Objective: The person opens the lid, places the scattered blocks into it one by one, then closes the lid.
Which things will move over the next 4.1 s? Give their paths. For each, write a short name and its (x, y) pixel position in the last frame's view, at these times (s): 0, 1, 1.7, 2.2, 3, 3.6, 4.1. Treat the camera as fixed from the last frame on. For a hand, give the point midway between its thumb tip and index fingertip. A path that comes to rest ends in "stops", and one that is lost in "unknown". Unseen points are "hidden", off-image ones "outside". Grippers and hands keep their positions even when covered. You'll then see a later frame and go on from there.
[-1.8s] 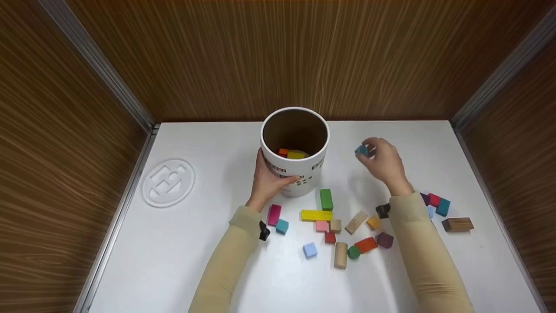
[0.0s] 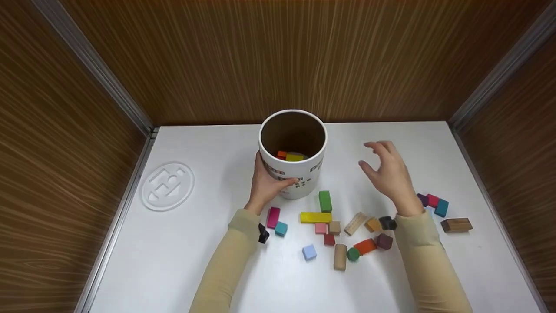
dark purple cube: (422, 200) (422, 200) (418, 200) (415, 205) (411, 192) (372, 156) (329, 134)
right hand: (367, 152) (437, 200) (423, 202) (418, 203) (416, 190) (378, 154) (332, 133)

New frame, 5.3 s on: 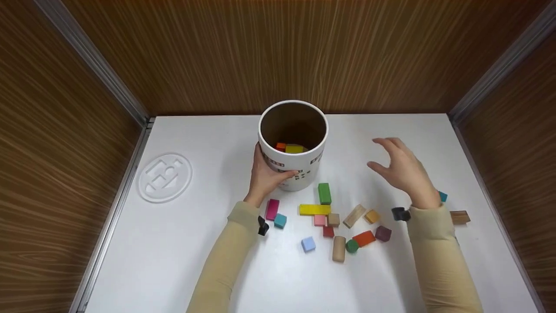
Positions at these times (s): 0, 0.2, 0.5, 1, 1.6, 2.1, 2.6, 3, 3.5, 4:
pinkish-red cube: hidden hidden hidden (430, 192) (426, 191) (424, 190) (421, 190) (418, 190) (410, 172) (372, 146)
right hand: (377, 151) (395, 161) (422, 173) (435, 189) (431, 192) (432, 192) unknown

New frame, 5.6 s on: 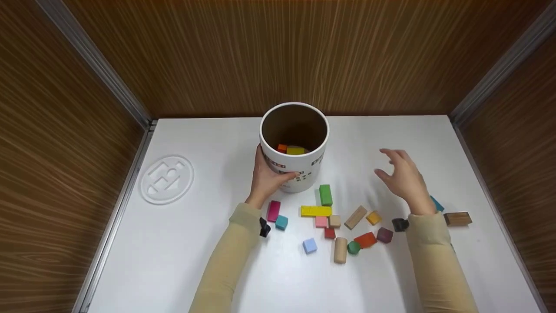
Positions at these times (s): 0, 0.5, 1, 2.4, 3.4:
teal rectangular block: (437, 205) (437, 205) (437, 205) (432, 185) (351, 134)

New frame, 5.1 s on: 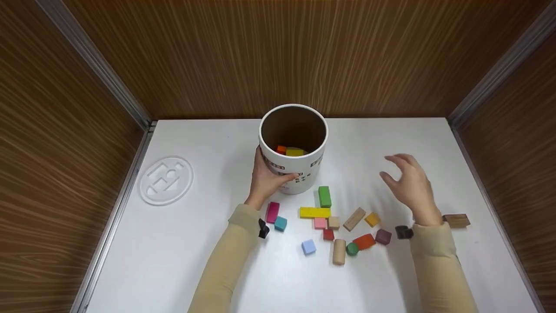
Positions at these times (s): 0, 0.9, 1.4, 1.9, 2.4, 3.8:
brown wooden rectangular block: (456, 221) (456, 221) (449, 220) (449, 219) (435, 201) (327, 136)

